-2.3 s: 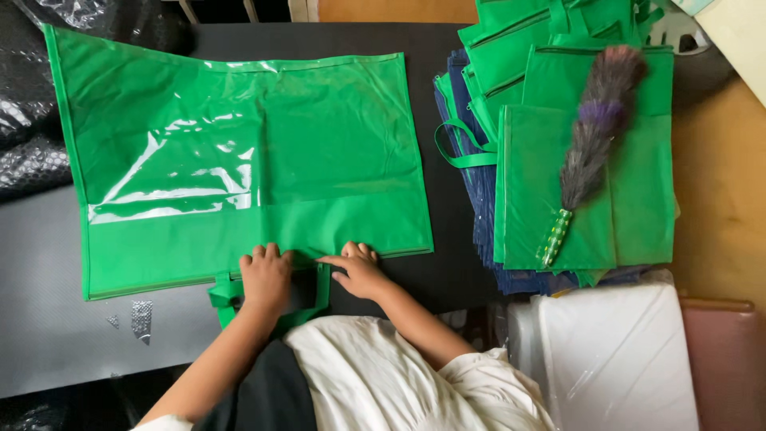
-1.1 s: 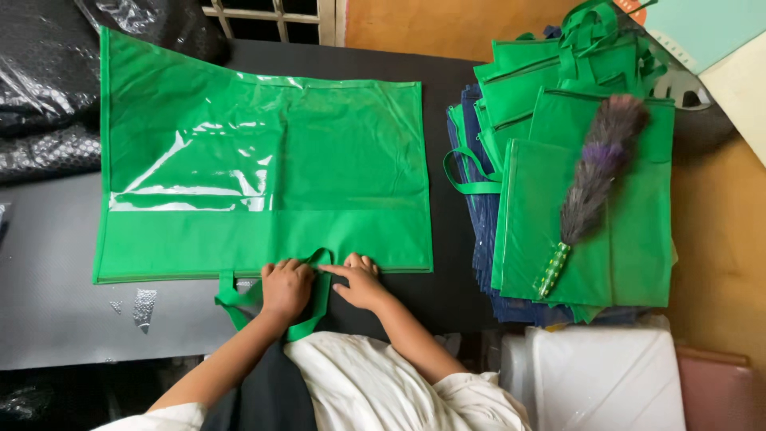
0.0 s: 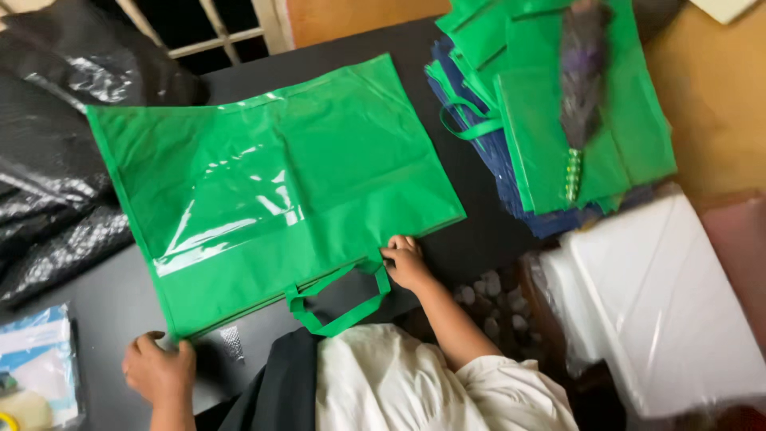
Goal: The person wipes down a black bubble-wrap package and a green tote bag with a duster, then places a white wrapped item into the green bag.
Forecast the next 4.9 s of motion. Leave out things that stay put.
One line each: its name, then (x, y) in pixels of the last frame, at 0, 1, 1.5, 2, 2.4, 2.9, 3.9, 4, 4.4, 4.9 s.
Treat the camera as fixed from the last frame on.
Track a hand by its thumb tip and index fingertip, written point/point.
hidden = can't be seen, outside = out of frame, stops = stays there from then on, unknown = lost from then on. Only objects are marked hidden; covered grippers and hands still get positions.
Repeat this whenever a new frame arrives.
green tote bag with clear window: (281, 198) (139, 230) stops
white plastic-wrapped pillow: hidden (555, 386) (513, 392) (498, 353) (565, 344) (741, 411) (314, 222) (315, 221) (322, 196) (319, 200)
feather duster with green handle: (582, 90) (582, 90) (582, 90) (582, 90) (582, 90) (582, 90) (582, 90) (582, 90) (582, 90) (565, 84)
left hand: (179, 347)/(163, 336) (480, 273)/(487, 270) (496, 274)/(497, 266) (470, 270)/(472, 258) (541, 265)/(557, 250) (469, 258)/(479, 239) (234, 288)/(210, 290) (229, 281)/(221, 280) (231, 249)/(206, 257) (227, 276)/(219, 289)
right hand: (386, 262)/(378, 256) (506, 356)/(520, 355) (489, 371)/(482, 381) (483, 361)/(487, 358) (569, 342)/(558, 361) (734, 367)/(740, 415) (372, 259)/(372, 225) (383, 255)/(385, 220) (472, 187)/(491, 155) (550, 166)/(562, 163)

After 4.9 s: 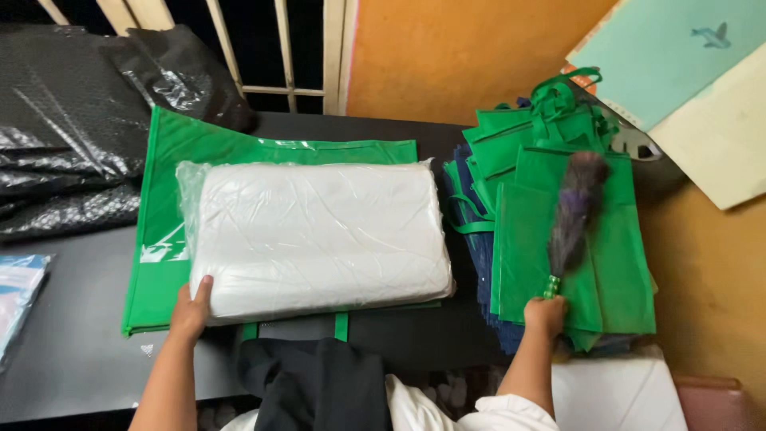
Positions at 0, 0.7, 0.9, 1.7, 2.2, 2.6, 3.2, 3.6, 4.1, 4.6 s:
feather duster with green handle: (572, 225) (296, 241) (341, 191) (271, 229) (315, 267) (406, 176) (397, 177) (378, 195) (384, 255) (364, 246)
left hand: (209, 271)/(195, 282) (213, 272)/(202, 279) (211, 273)/(196, 276) (254, 267)/(232, 245) (250, 268)/(232, 250) (248, 267)/(232, 240) (247, 269)/(232, 243) (244, 272)/(232, 244) stops
right hand: (542, 294)/(554, 296) (387, 275)/(382, 264) (386, 256)/(385, 242) (367, 263)/(363, 255) (423, 283)/(415, 274) (449, 246)/(448, 233) (444, 257)/(443, 243) (437, 269)/(437, 259) (465, 322)/(462, 310) (462, 313)/(454, 300)

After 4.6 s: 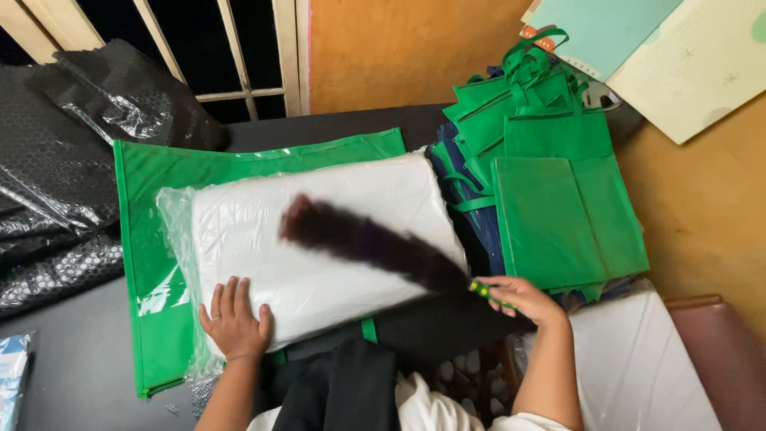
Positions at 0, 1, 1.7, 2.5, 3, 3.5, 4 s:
feather duster with green handle: (383, 248) (553, 153) (567, 195) (567, 195) (567, 189) (410, 151) (303, 224)
left hand: (263, 304)/(245, 280) (261, 307)/(245, 282) (228, 334)/(222, 337) (245, 310)/(196, 287) (241, 313)/(203, 292) stops
right hand: (491, 291)/(478, 280) (547, 248)/(555, 238) (463, 258)/(457, 262) (418, 282)/(430, 240) (535, 248)/(568, 245) (463, 250)/(463, 229) (401, 255)/(393, 246)

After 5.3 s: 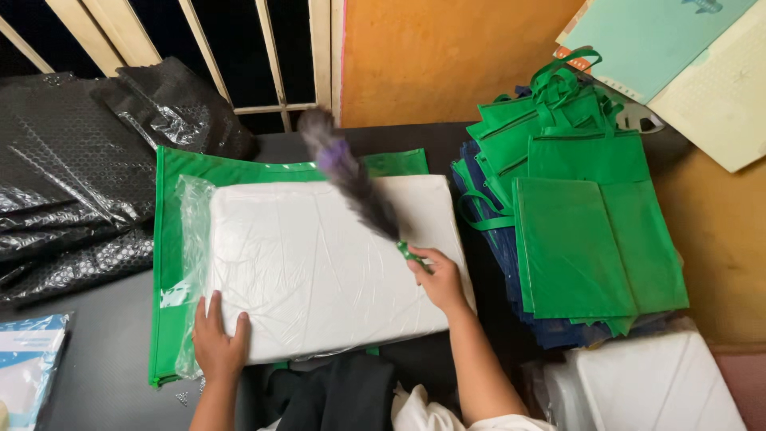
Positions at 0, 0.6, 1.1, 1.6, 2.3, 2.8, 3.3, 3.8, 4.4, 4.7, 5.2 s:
white plastic-wrapped pillow: (337, 267) (337, 269) (335, 269) (334, 269) (333, 269) (333, 271) (333, 269) (331, 269) (334, 272) (332, 271) (310, 199)
feather duster with green handle: (357, 186) (406, 204) (355, 316) (349, 285) (390, 306) (457, 216) (468, 215) (430, 243) (603, 210) (595, 211) (595, 211)
left hand: (242, 318)/(216, 294) (241, 319)/(217, 295) (246, 329)/(216, 295) (241, 320)/(216, 296) (240, 320)/(215, 297) (239, 321)/(213, 297) (238, 321)/(213, 297) (238, 322)/(213, 298) (225, 318)/(199, 297) (221, 278)/(204, 284) (206, 296)/(183, 269)
right hand: (409, 265)/(408, 252) (470, 277)/(467, 263) (467, 315)/(454, 304) (474, 304)/(462, 290) (508, 323)/(496, 310) (530, 302)/(526, 287) (520, 299)/(517, 286) (511, 310)/(507, 293) (550, 285)/(572, 273) (443, 257)/(457, 248) (506, 216)/(484, 199)

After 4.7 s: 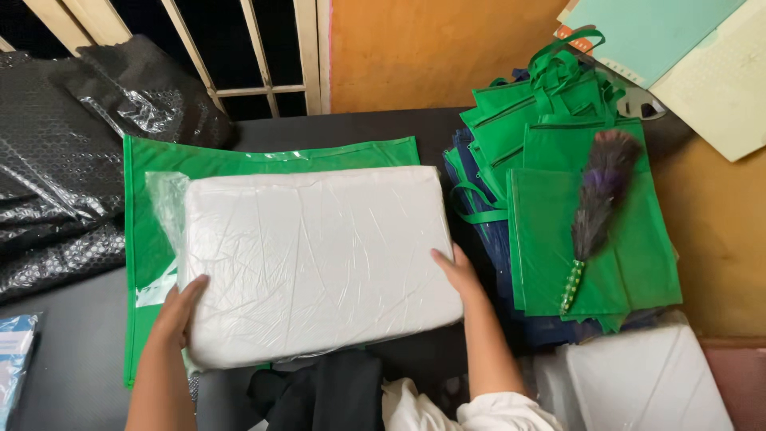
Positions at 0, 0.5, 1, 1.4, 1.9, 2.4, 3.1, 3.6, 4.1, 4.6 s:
green tote bag with clear window: (146, 245) (146, 245) (146, 245) (146, 245) (146, 245) (263, 201) (281, 198) (281, 198) (256, 202) (266, 201)
white plastic-wrapped pillow: (318, 265) (292, 190) (290, 247) (309, 254) (350, 255) (500, 251) (508, 346) (404, 348) (374, 320) (365, 313)
left hand: (200, 273)/(184, 278) (184, 292)/(159, 263) (167, 304)/(167, 311) (240, 345)/(238, 333) (285, 396)/(285, 348) (355, 264)/(347, 249) (350, 251)/(355, 250) (280, 183)/(302, 186) (275, 271)/(256, 253) (232, 330)/(230, 319)
right hand: (434, 250)/(449, 240) (500, 210)/(477, 190) (434, 260)/(431, 257) (348, 306)/(367, 295) (395, 278)/(427, 265) (582, 339)/(570, 324) outside (523, 416)/(517, 406) (467, 365)/(469, 353) (439, 336)/(448, 321)

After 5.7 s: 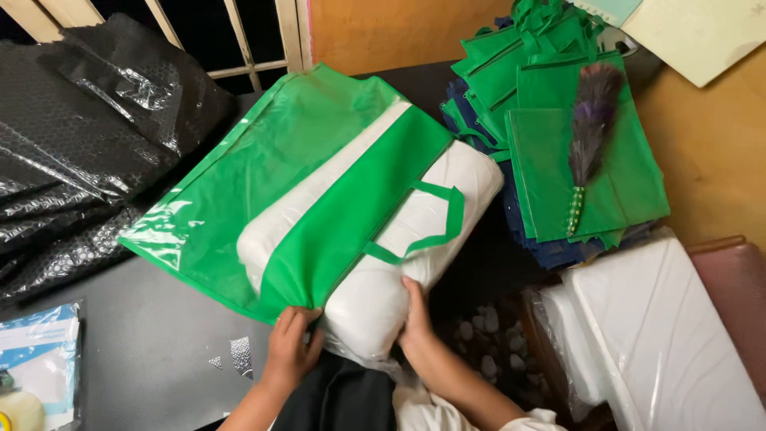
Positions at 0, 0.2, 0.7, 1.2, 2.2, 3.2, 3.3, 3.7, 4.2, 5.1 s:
green tote bag with clear window: (293, 198) (289, 193) (290, 194) (299, 196) (354, 218) (363, 231) (362, 224) (358, 221) (350, 230) (338, 232)
white plastic-wrapped pillow: (371, 233) (361, 230) (350, 241) (354, 244) (373, 268) (362, 223) (361, 218) (355, 210) (351, 216) (343, 205)
left hand: (317, 325)/(318, 312) (308, 327)/(305, 315) (258, 336)/(240, 332) (256, 330)/(238, 325) (248, 369)/(246, 341) (274, 343)/(244, 300) (275, 336)/(247, 296) (257, 330)/(244, 290) (247, 375)/(236, 339) (57, 411)/(41, 404)
right hand: (406, 279)/(398, 277) (391, 280)/(388, 280) (437, 281)/(432, 282) (444, 156)/(442, 156) (511, 255)/(503, 253) (506, 264)/(505, 261) (505, 253)/(508, 244) (498, 228)/(497, 241) (519, 250)/(505, 227) (357, 245)/(350, 222)

